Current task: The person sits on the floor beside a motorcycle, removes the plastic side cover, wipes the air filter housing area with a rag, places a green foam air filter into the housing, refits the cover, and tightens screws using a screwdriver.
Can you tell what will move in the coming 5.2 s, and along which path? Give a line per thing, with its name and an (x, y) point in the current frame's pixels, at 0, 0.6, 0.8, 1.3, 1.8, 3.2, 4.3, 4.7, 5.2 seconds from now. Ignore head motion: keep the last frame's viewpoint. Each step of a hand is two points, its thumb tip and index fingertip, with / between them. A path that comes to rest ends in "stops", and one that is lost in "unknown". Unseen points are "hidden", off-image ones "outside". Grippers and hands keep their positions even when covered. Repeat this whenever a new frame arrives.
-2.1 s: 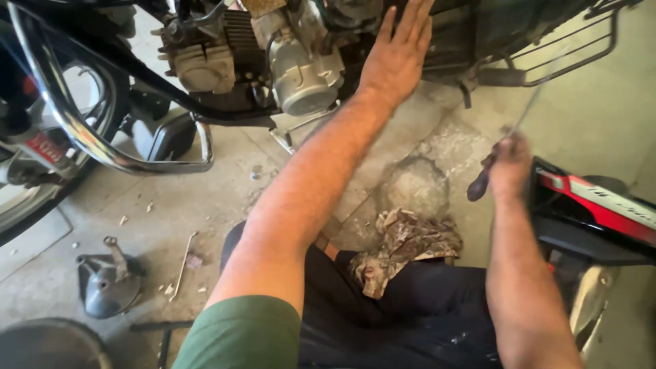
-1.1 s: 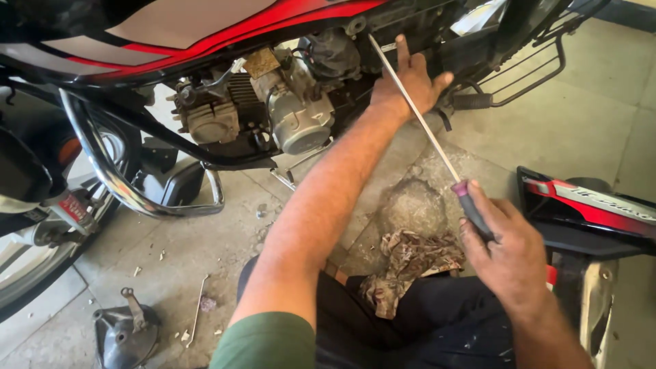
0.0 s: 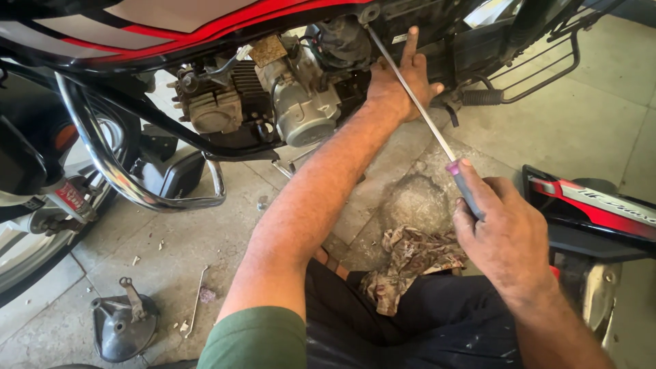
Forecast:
long screwdriver with grey and pink handle: (439, 138) (437, 135) (438, 134) (423, 141) (412, 141) (415, 137) (416, 131) stops
left hand: (439, 87)/(415, 56) (438, 86)/(415, 52) (431, 87)/(418, 52) (423, 90)/(413, 38) (415, 98)/(409, 39) (407, 100)/(407, 108) (406, 99)/(415, 97) (412, 104)/(408, 106) (407, 94)/(409, 99)
right hand: (457, 204)/(463, 162) (460, 204)/(452, 161) (455, 198)/(462, 157) (452, 189)/(447, 181) (444, 178)/(418, 179) (427, 204)/(452, 181) (442, 196)/(446, 176) (433, 196)/(458, 173) (436, 194)/(444, 177)

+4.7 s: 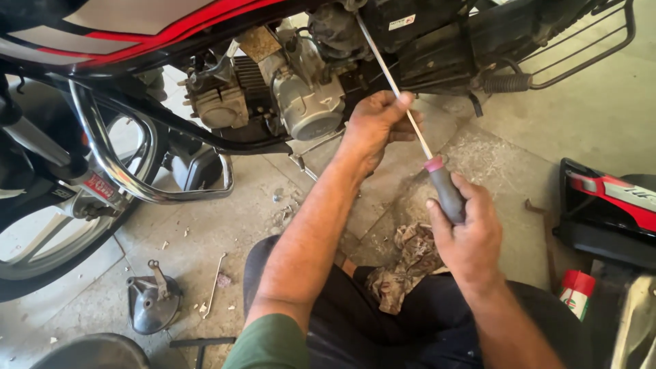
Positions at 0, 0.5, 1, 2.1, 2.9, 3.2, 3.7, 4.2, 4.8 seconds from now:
left hand: (413, 101)/(411, 103) (406, 91)/(411, 95) (404, 97)/(415, 90) (408, 96)/(405, 102) (404, 91)/(402, 94) (409, 95)/(405, 94) (403, 84)/(405, 83) (397, 84)/(407, 77) (392, 71)/(403, 63)
right hand: (430, 201)/(459, 176) (438, 197)/(451, 178) (439, 201)/(439, 185) (420, 212)/(463, 174) (425, 208)/(450, 180) (418, 216)/(457, 178) (435, 201)/(443, 178) (470, 193)/(428, 187) (456, 191)/(439, 177)

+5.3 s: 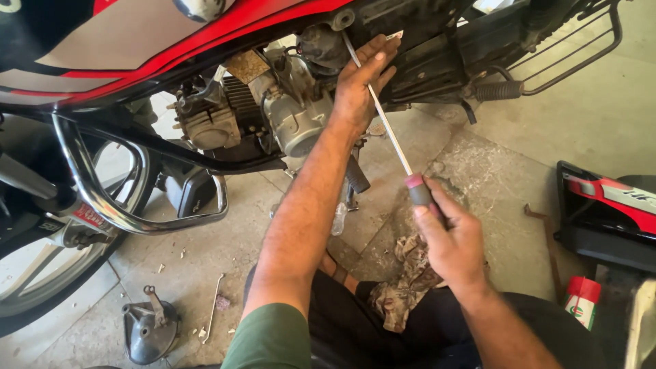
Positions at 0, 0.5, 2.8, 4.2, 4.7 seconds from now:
long screwdriver with grey and pink handle: (395, 144) (473, 155) hidden (491, 150) (427, 175)
small clear plastic bag: (339, 218) (339, 218) (216, 246) (241, 233) (241, 233)
left hand: (378, 56)/(385, 40) (364, 121)/(369, 112) (232, 219)/(221, 217) (395, 163)/(390, 159) (362, 101)/(371, 97)
right hand: (417, 210)/(420, 182) (514, 203)/(499, 179) unknown

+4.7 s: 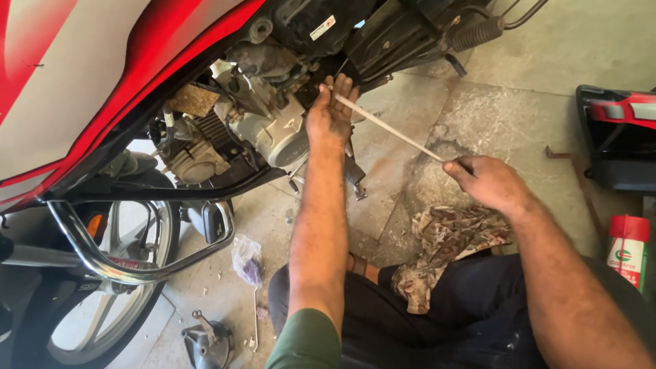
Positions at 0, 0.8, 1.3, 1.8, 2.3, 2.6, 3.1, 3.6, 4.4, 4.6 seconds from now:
long screwdriver with grey and pink handle: (415, 145) (422, 132) (410, 132) (408, 130) (398, 141) (399, 135) (400, 133) stops
left hand: (322, 87)/(332, 78) (328, 80)/(339, 75) (333, 64)/(342, 60) (332, 58)/(341, 55) (367, 103)/(378, 90) (379, 104)/(384, 107) (391, 110)/(394, 111) (393, 113)/(395, 115) (429, 151)/(426, 140) (429, 150)/(424, 142)
right hand: (445, 166)/(455, 169) (446, 166)/(465, 159) (432, 165)/(445, 160) (438, 166)/(441, 149) (429, 167)/(421, 170) (432, 186)/(434, 159) (433, 183)/(441, 169) (436, 182)/(442, 167) (445, 173)/(448, 155) (444, 174)/(447, 157)

